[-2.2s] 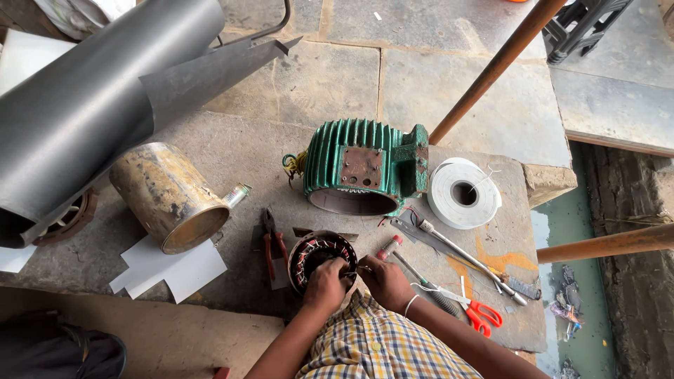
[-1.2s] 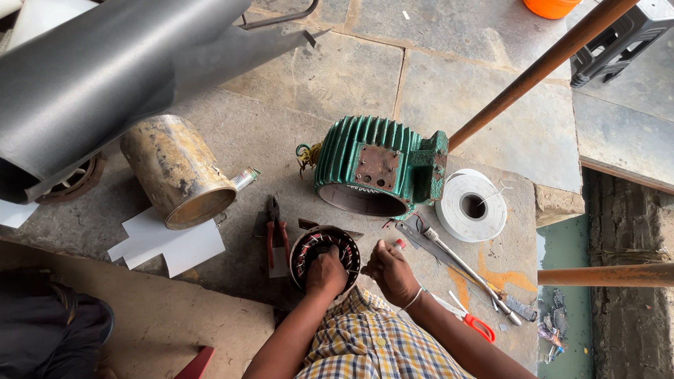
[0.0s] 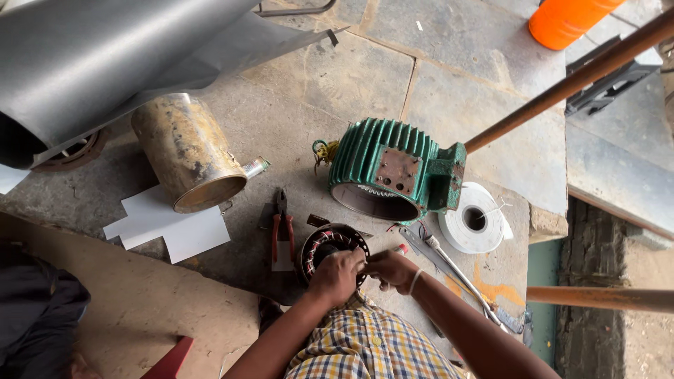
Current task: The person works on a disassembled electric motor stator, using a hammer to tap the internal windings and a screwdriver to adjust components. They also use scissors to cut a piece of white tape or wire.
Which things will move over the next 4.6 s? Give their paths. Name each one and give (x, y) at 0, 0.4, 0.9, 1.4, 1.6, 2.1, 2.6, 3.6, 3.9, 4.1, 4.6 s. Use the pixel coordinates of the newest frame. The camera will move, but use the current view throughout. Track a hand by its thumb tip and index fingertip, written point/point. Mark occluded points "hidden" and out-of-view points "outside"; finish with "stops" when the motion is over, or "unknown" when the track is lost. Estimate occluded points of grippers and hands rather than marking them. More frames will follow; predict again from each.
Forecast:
piece of white string: (362, 263) (355, 263) (358, 265) (357, 266) (357, 267) (357, 267) (355, 269) (350, 272) (360, 266) (358, 268) (353, 272)
left hand: (358, 262)/(362, 259) (348, 252)/(349, 249) (352, 274)/(357, 251) (357, 270)/(358, 246) (346, 261)/(362, 242) (349, 275)/(353, 259) (358, 282)/(352, 261) (344, 272)/(341, 275) (355, 246)/(362, 256) (357, 247)/(360, 254) (347, 242)/(350, 237)
right hand: (355, 267)/(355, 273) (354, 265)/(353, 264) (355, 265)/(355, 268) (358, 265)/(362, 267) (360, 267)/(362, 267) (359, 267)/(360, 269) (359, 267)/(362, 267) (375, 272)/(354, 272) (374, 273)/(359, 276) (373, 277)/(371, 278) (376, 276)/(357, 272)

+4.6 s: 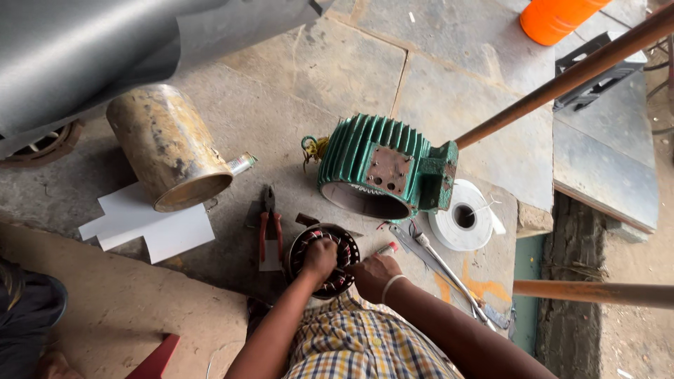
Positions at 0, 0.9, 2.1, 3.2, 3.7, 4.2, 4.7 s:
left hand: (336, 241)/(340, 235) (336, 253)/(320, 258) (344, 264)/(338, 263) (341, 289)/(337, 292) (329, 263)/(334, 254) (344, 260)/(344, 253) (347, 269)/(344, 262)
right hand: (366, 275)/(347, 271) (359, 266)/(339, 267) (341, 252)/(339, 249) (331, 254)/(336, 245) (342, 258)/(335, 264) (354, 261)/(356, 259) (354, 259)/(357, 262)

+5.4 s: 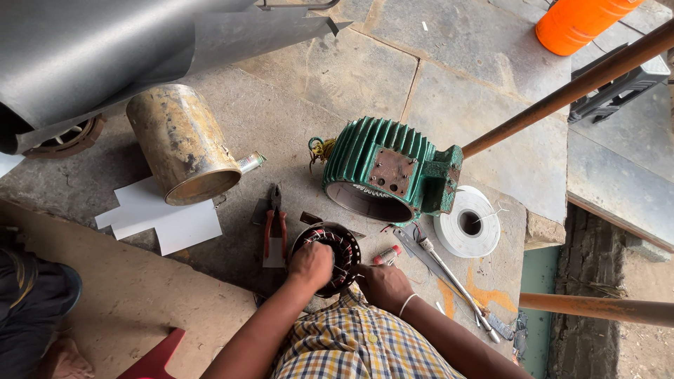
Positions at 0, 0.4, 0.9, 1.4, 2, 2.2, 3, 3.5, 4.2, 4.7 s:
orange-handled scissors: hidden (455, 334) (455, 334) (455, 334) (445, 334) (443, 336) (423, 344) (395, 331) (374, 316) (363, 297)
piece of white string: (347, 273) (341, 274) (336, 279) (336, 296) (350, 284) (350, 283) (345, 287) (349, 292) (357, 296) (374, 290)
left hand: (321, 256)/(321, 267) (328, 266)/(329, 268) (334, 257)/(340, 256) (308, 279)/(316, 286) (320, 268)/(326, 255) (321, 270)/(324, 262) (319, 278)/(316, 268) (320, 275)/(314, 277) (325, 285)/(319, 282) (329, 285)/(324, 283)
right hand: (359, 278)/(351, 271) (359, 287)/(345, 278) (341, 290)/(346, 286) (370, 305)/(362, 294) (444, 350)/(449, 333) (448, 351)/(445, 338) (427, 362)/(404, 356) (397, 334)/(398, 364) (378, 320)/(377, 345) (358, 287)/(359, 322)

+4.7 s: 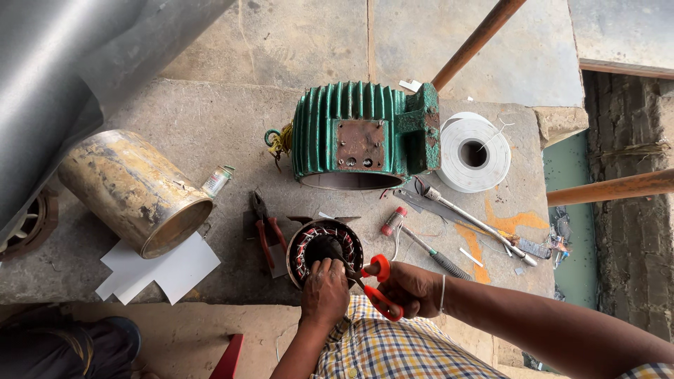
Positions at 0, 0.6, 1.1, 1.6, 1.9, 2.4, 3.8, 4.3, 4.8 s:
orange-handled scissors: (371, 286) (370, 287) (478, 264) (470, 263) (472, 265) (475, 273) stops
piece of white string: (390, 256) (380, 264) (380, 251) (265, 231) (168, 219) hidden (245, 232) stops
left hand: (342, 270)/(337, 268) (340, 275)/(336, 267) (360, 259)/(367, 265) (173, 348)/(201, 331) (38, 313)/(72, 285) (143, 231)/(169, 231) (361, 255)/(360, 254) (353, 260)/(346, 257) (346, 258)/(336, 256)
right hand: (368, 267)/(380, 302) (364, 272)/(381, 303) (464, 273)/(482, 271) (463, 277)/(469, 267) (464, 280)/(467, 270) (448, 297)/(460, 293) outside (486, 349)/(489, 352) (462, 267)/(465, 257)

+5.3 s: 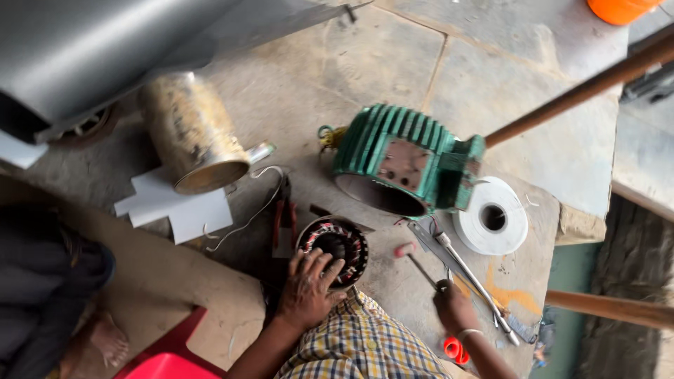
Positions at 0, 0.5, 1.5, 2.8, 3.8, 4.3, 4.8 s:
small red-headed hammer: (430, 279) (376, 254) (371, 247) (365, 272) (371, 254) (379, 270) (380, 262)
left hand: (346, 293)/(339, 261) (329, 287)/(339, 275) (334, 289)/(341, 277) (362, 226)/(351, 200) (295, 259)/(295, 243) (282, 266)/(284, 252) (282, 265)/(284, 253)
right hand: (431, 289)/(435, 281) (395, 268)/(380, 249) (385, 259)/(372, 241) (370, 291)/(364, 253) (385, 262)/(366, 248) (400, 276)/(373, 263) (398, 258)/(368, 256)

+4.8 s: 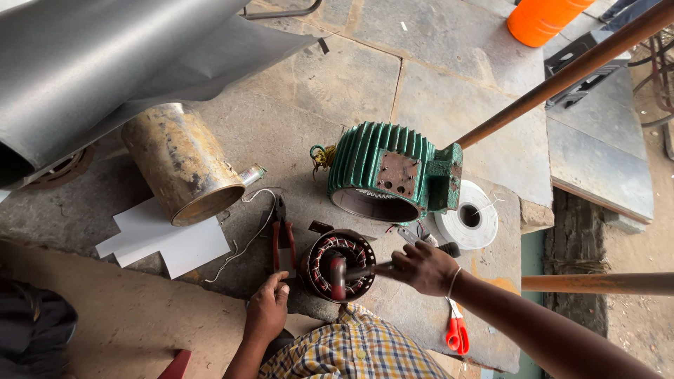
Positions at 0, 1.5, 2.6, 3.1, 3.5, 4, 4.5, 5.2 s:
small red-headed hammer: (384, 267) (386, 248) (278, 218) (317, 240) (319, 228) (309, 233) (306, 241) (296, 259)
left hand: (284, 285)/(284, 274) (283, 287)/(282, 275) (296, 219)/(296, 216) (324, 250)/(328, 243) (319, 235)/(327, 243) (313, 241)/(325, 244) (308, 252)/(320, 251) (300, 262)/(308, 251)
right hand: (396, 263)/(369, 265) (397, 244)/(371, 249) (394, 275)/(392, 246) outside outside outside outside outside

